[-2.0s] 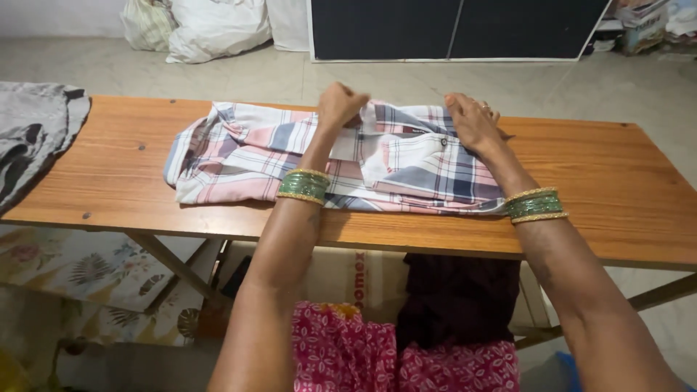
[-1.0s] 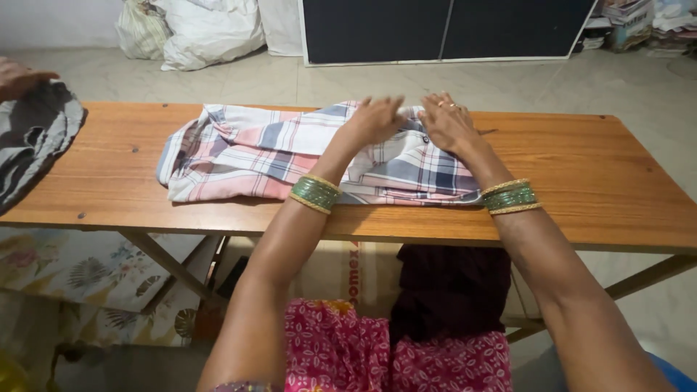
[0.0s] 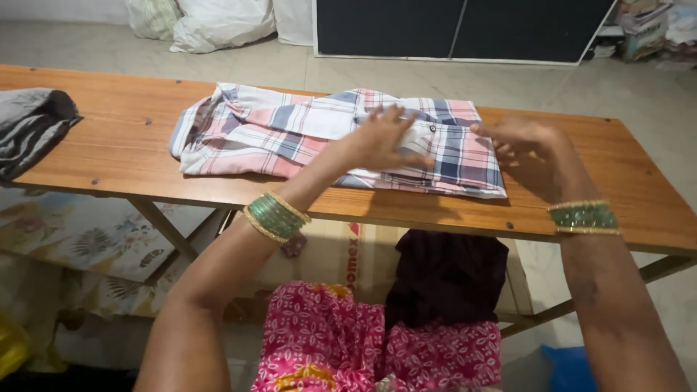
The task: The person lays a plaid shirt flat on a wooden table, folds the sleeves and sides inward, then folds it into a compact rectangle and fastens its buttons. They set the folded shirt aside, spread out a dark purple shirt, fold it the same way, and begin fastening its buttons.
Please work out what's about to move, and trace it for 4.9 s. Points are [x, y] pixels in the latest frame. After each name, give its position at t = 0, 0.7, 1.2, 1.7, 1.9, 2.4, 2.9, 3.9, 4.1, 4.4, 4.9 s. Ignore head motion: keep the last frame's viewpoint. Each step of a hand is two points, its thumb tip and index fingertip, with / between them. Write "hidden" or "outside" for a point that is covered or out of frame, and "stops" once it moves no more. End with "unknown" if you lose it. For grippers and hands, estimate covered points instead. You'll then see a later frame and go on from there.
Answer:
pink, white and navy plaid shirt: [338, 139] [461, 154] [428, 155] [373, 152] [383, 154] [387, 152] [381, 144] [377, 149] [378, 151] [386, 159] [417, 93]
left hand: [424, 160]/[408, 116] [528, 132]/[497, 124] [392, 9]/[428, 68] [290, 114]/[278, 109] [370, 97]/[358, 89] [372, 112]/[350, 88] [338, 102]/[320, 95] [337, 112]/[316, 93] [320, 115]/[299, 100] [321, 143]/[324, 111] [329, 83]/[325, 72]
right hand: [480, 129]/[483, 141] [602, 85]/[592, 68] [416, 59]/[433, 4] [408, 138]/[422, 129] [413, 112]/[428, 96] [410, 126]/[433, 97] [415, 115]/[432, 98] [418, 117]/[422, 103] [446, 104]/[451, 122] [435, 132]/[436, 115] [486, 83]/[482, 77]

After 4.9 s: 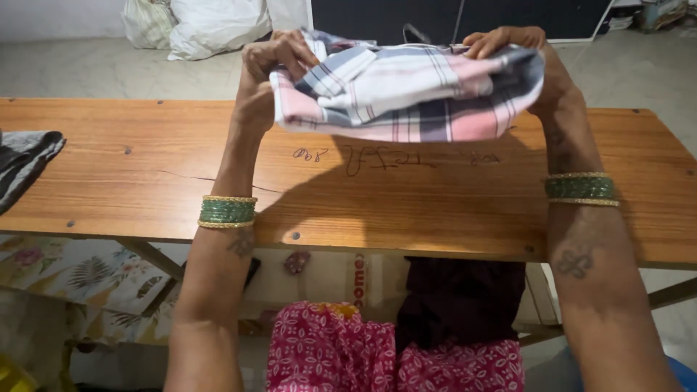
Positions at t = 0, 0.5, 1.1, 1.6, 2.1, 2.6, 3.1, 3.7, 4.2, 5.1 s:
pink, white and navy plaid shirt: [405, 93] [403, 173] [404, 172] [402, 174] [402, 173] [403, 173] [406, 173] [396, 164] [396, 165] [386, 166]
left hand: [307, 91]/[302, 80] [357, 93]/[361, 74] [339, 144]/[342, 117] [352, 140]/[366, 124] [354, 130]/[360, 122] [330, 145]/[327, 113] [355, 130]/[350, 113] [342, 132]/[335, 101] [318, 127]/[306, 128] [317, 136]/[319, 124]
right hand: [479, 78]/[475, 72] [455, 79]/[440, 69] [429, 130]/[429, 118] [417, 98]/[411, 99] [402, 150]/[393, 105] [414, 140]/[404, 122] [415, 102]/[408, 106] [416, 106]/[426, 101] [347, 220]/[328, 150] [372, 99]/[359, 107]

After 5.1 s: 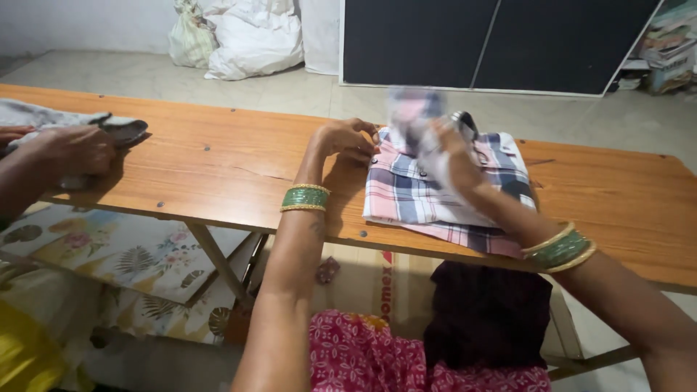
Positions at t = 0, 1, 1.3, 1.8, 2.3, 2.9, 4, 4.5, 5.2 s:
pink, white and navy plaid shirt: [446, 183] [440, 191] [444, 186] [462, 189] [459, 189] [414, 161] [418, 162] [427, 160] [432, 167]
left hand: [375, 153]/[376, 142] [394, 132]/[384, 128] [393, 126]/[384, 125] [391, 136]/[389, 137] [388, 144]/[384, 140] [355, 117]/[352, 121] [360, 135]/[344, 124] [371, 137]/[356, 118] [374, 121]/[366, 125]
right hand: [440, 122]/[422, 129] [485, 118]/[486, 116] [502, 144]/[503, 125] [477, 124]/[478, 114] [483, 133]/[482, 122] [472, 193]/[438, 159] [442, 191]/[425, 178] [425, 216]/[398, 188] [481, 144]/[475, 120]

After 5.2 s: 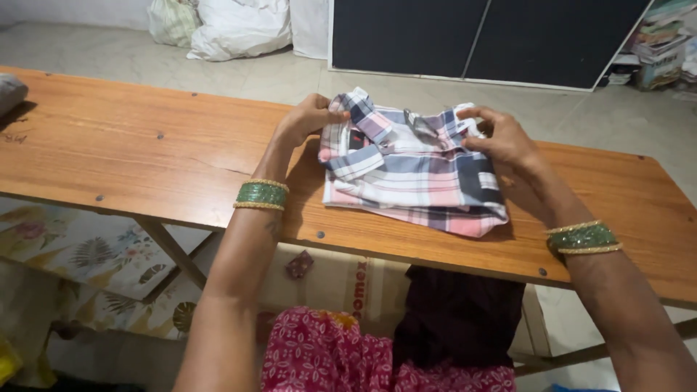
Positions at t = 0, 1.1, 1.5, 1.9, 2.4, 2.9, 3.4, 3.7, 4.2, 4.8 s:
left hand: [350, 112]/[342, 116] [342, 111]/[339, 115] [345, 114]/[352, 109] [347, 111]/[351, 106] [421, 171]/[403, 123] [419, 185]/[406, 125] [416, 168]/[403, 122] [397, 161]/[392, 119] [438, 189]/[436, 185] [373, 192]/[379, 186]
right hand: [463, 142]/[458, 116] [470, 124]/[471, 131] [444, 142]/[451, 121] [445, 139]/[450, 121] [426, 153]/[438, 112] [435, 166]/[458, 130] [438, 172]/[466, 139] [458, 186]/[478, 150] [460, 208]/[468, 165] [506, 212]/[500, 182]

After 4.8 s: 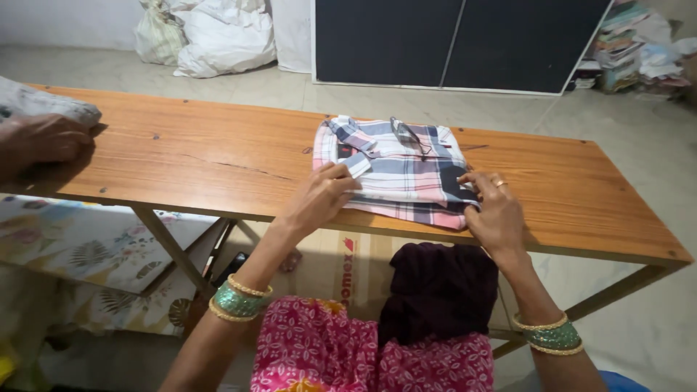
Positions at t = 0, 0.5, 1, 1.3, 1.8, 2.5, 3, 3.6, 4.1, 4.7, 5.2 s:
left hand: [352, 193]/[358, 188] [323, 193]/[330, 180] [334, 192]/[334, 188] [332, 199]/[331, 194] [327, 204]/[334, 195] [405, 171]/[376, 137] [376, 181]/[351, 155] [352, 124]/[333, 123] [340, 110]/[343, 105] [354, 115]/[343, 112] [346, 126]/[358, 125]
right hand: [471, 206]/[464, 179] [471, 207]/[469, 181] [455, 208]/[466, 182] [475, 203]/[469, 178] [481, 209]/[473, 194] [416, 146]/[429, 130] [410, 156]/[427, 148] [412, 103]/[420, 115] [425, 109]/[437, 113] [422, 125]/[442, 116] [445, 123]/[453, 122]

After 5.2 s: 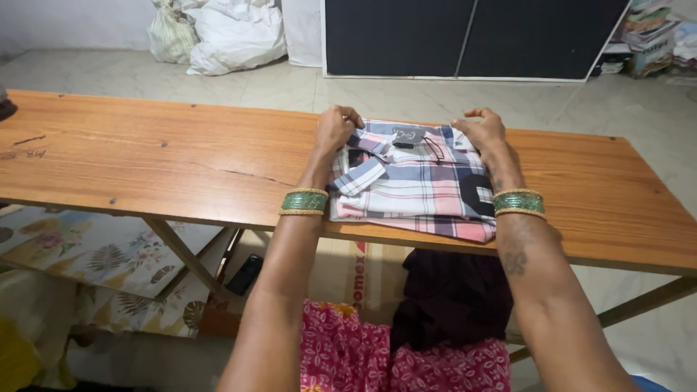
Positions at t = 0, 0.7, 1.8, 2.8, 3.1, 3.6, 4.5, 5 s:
pink, white and navy plaid shirt: [412, 180] [406, 173] [413, 173] [408, 179] [345, 247] [312, 365] [300, 363] [300, 363]
dark purple shirt: [453, 297] [453, 297] [453, 297] [457, 288] [470, 298] [461, 298] [568, 356] outside
left hand: [348, 124]/[361, 122] [349, 116]/[355, 114] [332, 149]/[311, 145] [350, 183]/[320, 148] [284, 275]/[252, 257] [262, 386]/[254, 357] [399, 381]/[399, 324] [512, 351]/[559, 337]
right hand: [456, 118]/[465, 116] [428, 129]/[428, 109] [515, 245]/[525, 219] [421, 313]/[431, 294] [416, 320]/[434, 294] [417, 316]/[434, 298] [607, 388]/[597, 357] unknown

